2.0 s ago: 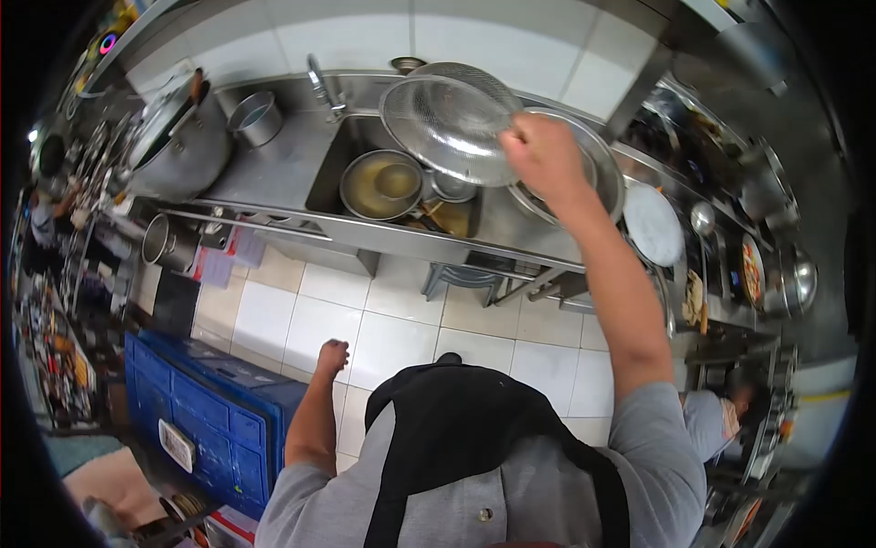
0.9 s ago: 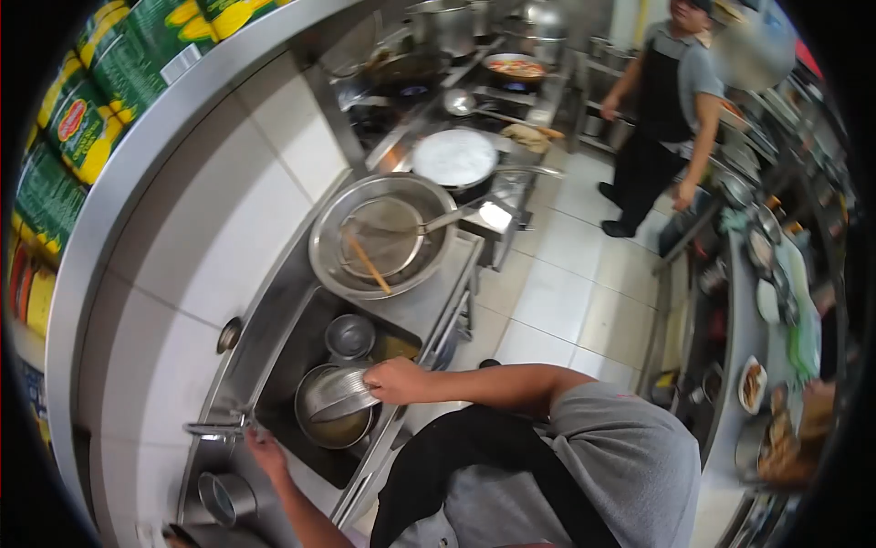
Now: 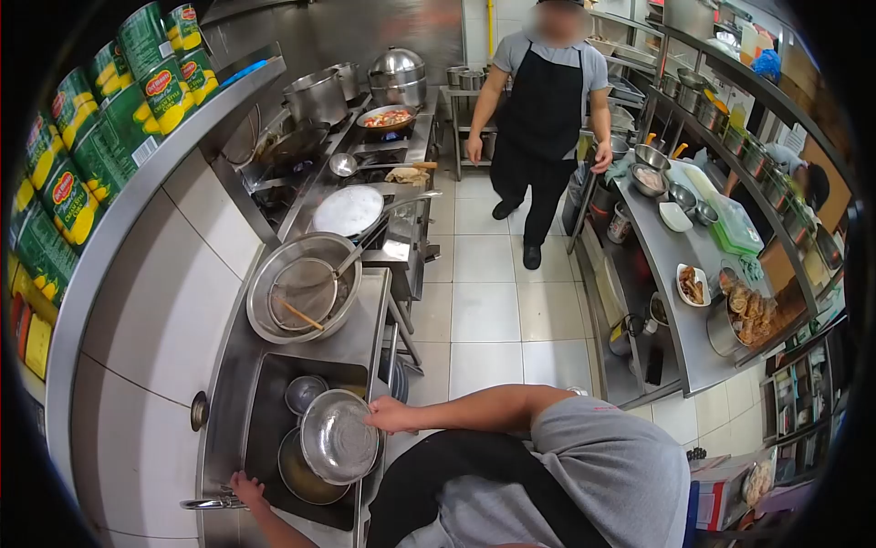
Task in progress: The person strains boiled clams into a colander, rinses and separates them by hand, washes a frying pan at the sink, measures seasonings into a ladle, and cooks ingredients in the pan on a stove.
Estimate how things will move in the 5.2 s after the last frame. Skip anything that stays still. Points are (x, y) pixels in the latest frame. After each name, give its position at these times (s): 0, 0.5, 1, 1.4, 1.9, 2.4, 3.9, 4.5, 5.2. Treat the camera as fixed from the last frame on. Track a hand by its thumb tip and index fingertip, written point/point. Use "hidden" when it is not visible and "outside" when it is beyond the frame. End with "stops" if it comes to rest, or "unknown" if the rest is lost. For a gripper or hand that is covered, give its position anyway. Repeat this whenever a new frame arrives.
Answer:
perforated steel colander: (338, 436) (342, 434) (302, 452) (297, 476) (288, 484) (309, 505) (298, 490) (307, 496) (313, 476)
chrome faucet handle: (235, 486) (219, 492) (249, 496) (238, 499) stops
left hand: (240, 472)/(236, 470) (218, 478)/(212, 482) (251, 493)/(253, 489) (292, 504)/(284, 499) (272, 500)/(259, 504) (260, 505)/(270, 494) (279, 495)/(279, 486) (320, 496)/(315, 494) (326, 487)/(323, 484)
right hand: (362, 421)/(376, 423) (363, 416)/(373, 421) (308, 433)/(319, 435) (326, 449)/(321, 431) (286, 474)/(267, 471) (266, 508)/(254, 503) (254, 490)/(260, 490) (212, 480)/(219, 484) (333, 452)/(331, 448)

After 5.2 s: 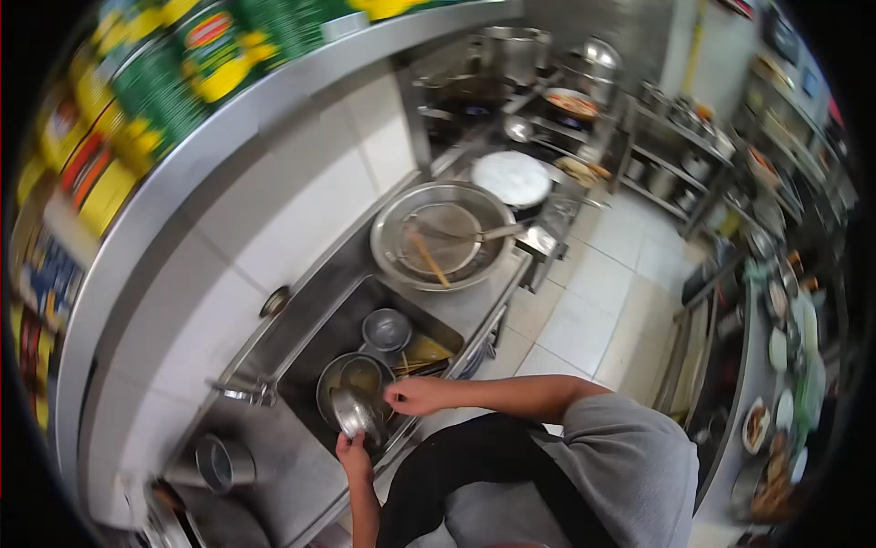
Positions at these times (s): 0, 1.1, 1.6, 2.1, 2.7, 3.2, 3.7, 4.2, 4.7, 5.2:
perforated steel colander: (356, 414) (412, 378) (405, 372) (389, 367) (540, 353) (593, 337) (650, 341) (640, 330) (638, 308) (649, 229)
long-handled metal frying pan: (511, 179) (511, 179) (511, 179) (511, 179) (511, 179) (511, 179) (516, 178) (523, 177) (541, 167) (563, 143)
left hand: (362, 430)/(361, 426) (434, 400)/(418, 385) (429, 412)/(424, 406) (398, 428)/(392, 416) (476, 387)/(475, 386) (606, 235)/(607, 238) (581, 197)/(589, 203) (585, 212)/(577, 222) (600, 208)/(590, 215) (630, 206)/(623, 209)
right hand: (395, 408)/(393, 403) (490, 363)/(491, 370) (433, 360)/(437, 354) (426, 356)/(428, 360) (580, 353)/(579, 359) (616, 341)/(618, 347) (665, 348)/(667, 354) (658, 332)/(659, 336) (655, 310)/(655, 314) (671, 234)/(674, 243)

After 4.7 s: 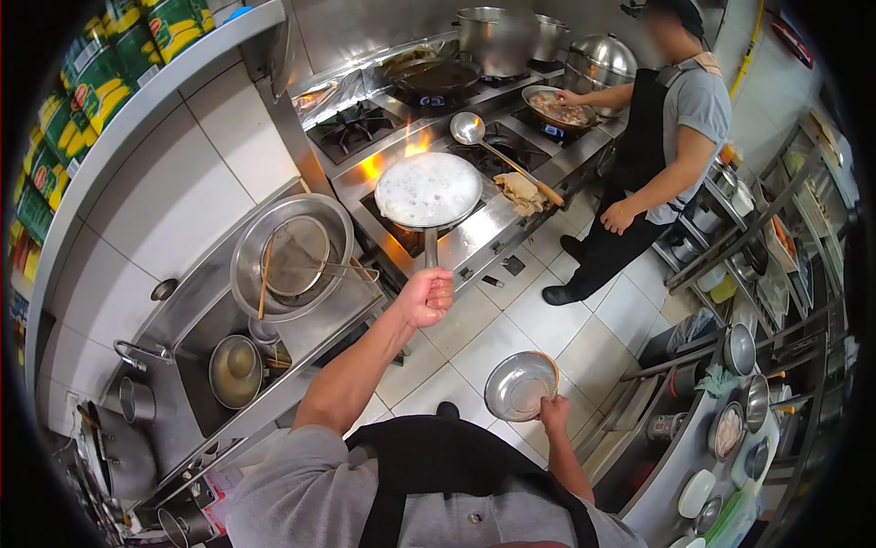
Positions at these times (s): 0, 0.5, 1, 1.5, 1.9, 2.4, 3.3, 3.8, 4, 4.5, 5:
perforated steel colander: (521, 386) (548, 307) (388, 328) (231, 389) (214, 368) (226, 355) (221, 386) (244, 393) (241, 387) (192, 364) (178, 383)
long-handled metal frying pan: (428, 190) (409, 176) (213, 299) (165, 391) (173, 388) (193, 361) (171, 335) (193, 372) (199, 382) (210, 382) (210, 382)
pile of boiled clams: hidden hidden (146, 379) (146, 430) (161, 419) (193, 376) (217, 389) (237, 394) (235, 389) (189, 368) (176, 384)
left hand: (450, 272)/(430, 280) (385, 317)/(365, 320) (191, 484)/(182, 481) (184, 508)/(176, 508) (197, 492)/(190, 491) (219, 475)/(210, 475) (193, 466)/(191, 468) (213, 448)/(208, 456) (220, 447)/(216, 458) (217, 435)/(230, 444) (158, 347)/(160, 340)
right hand: (544, 397)/(541, 401) (579, 323)/(579, 337) (446, 343)/(446, 352) (241, 375)/(258, 375) (210, 353)/(220, 347) (234, 347)/(242, 351) (242, 383)/(248, 389) (270, 400)/(271, 402) (268, 392)/(268, 395) (208, 364)/(211, 367) (192, 384)/(195, 391)

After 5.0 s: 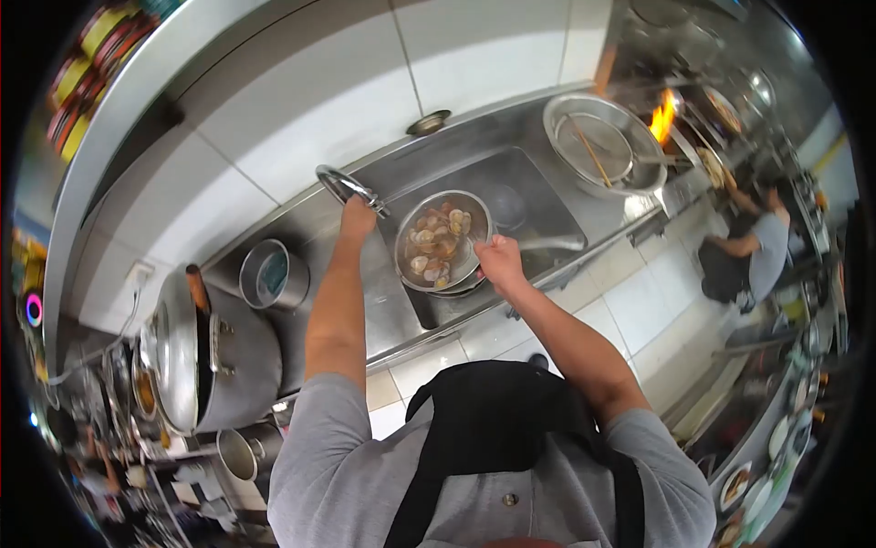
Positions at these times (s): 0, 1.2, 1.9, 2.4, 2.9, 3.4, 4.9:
perforated steel colander: (443, 241) (427, 252) (439, 259) (429, 252) (430, 239) (431, 244) (434, 255)
pile of boiled clams: (438, 242) (427, 257) (434, 267) (429, 257) (432, 242) (432, 251) (435, 266)
left hand: (369, 198)/(370, 192) (433, 259)/(415, 228) (439, 259)/(429, 230) (431, 241)/(419, 218) (422, 218)/(417, 221) (418, 227)/(415, 222) (433, 231)/(421, 217)
right hand: (475, 245)/(482, 254) (455, 256)/(460, 266) (467, 265)/(469, 275) (463, 256)/(466, 266) (463, 247)/(466, 254) (464, 249)/(470, 257) (469, 258)/(476, 267)

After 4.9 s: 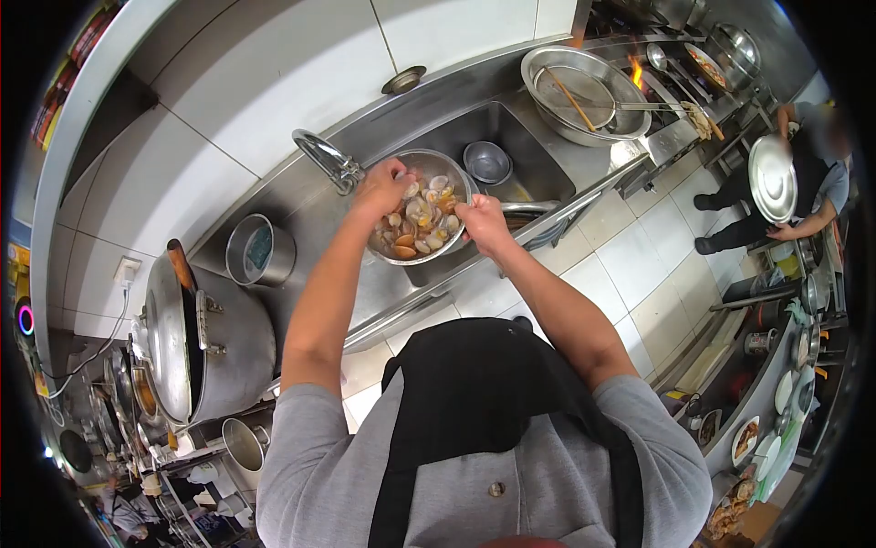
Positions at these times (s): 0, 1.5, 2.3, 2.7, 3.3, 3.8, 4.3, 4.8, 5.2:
perforated steel colander: (418, 207) (419, 196) (410, 201) (428, 180) (437, 195) (480, 173) (476, 180) stops
pile of boiled clams: (420, 218) (422, 205) (412, 206) (428, 186) (441, 198) (478, 178) (468, 184) (464, 202) (471, 204)
left hand: (415, 183)/(402, 171) (421, 197)/(405, 161) (415, 189)/(403, 169) (382, 189)/(373, 179) (341, 147)/(349, 147) (429, 194)/(422, 173) (474, 171)/(465, 152) (476, 164)/(483, 158) (482, 180)/(489, 169)
right hand: (454, 207)/(462, 215) (454, 198)/(462, 206) (449, 201)/(460, 208) (458, 188)/(453, 190) (477, 194)/(480, 201) (515, 185)/(517, 192) (511, 191)/(516, 200) (503, 191)/(512, 200) (510, 189)/(519, 200)

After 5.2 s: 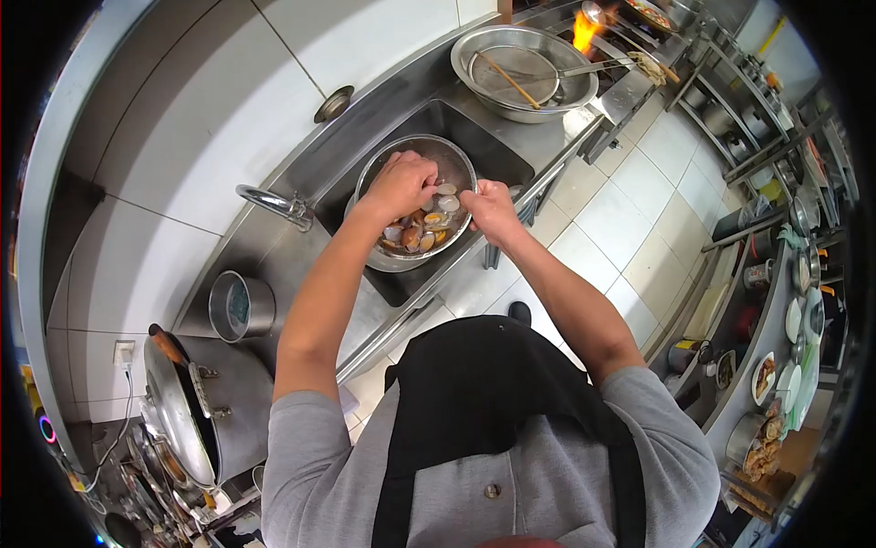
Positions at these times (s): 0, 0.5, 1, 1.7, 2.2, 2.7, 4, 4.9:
perforated steel colander: (416, 196) (414, 209) (410, 226) (419, 227) (356, 281) (341, 291) stops
pile of boiled clams: (422, 219) (415, 225) (412, 241) (421, 242) (358, 295) (342, 297) stops
single brown clam: hidden (392, 179) (387, 193) (400, 197) (340, 242) (370, 231) (428, 186) (437, 186)
left hand: (429, 191)/(434, 177) (385, 179)/(391, 165) (379, 192)/(387, 185) (393, 196)/(407, 185) (339, 243)/(344, 229) (364, 231)/(370, 212) (420, 184)/(422, 163) (432, 186)/(435, 162)
right hand: (460, 193)/(471, 202) (456, 204)/(458, 212) (454, 219)/(458, 226) (461, 223)/(468, 231) (389, 266)/(391, 270) (379, 247)/(363, 199) (439, 204)/(423, 176) (449, 204)/(442, 180)

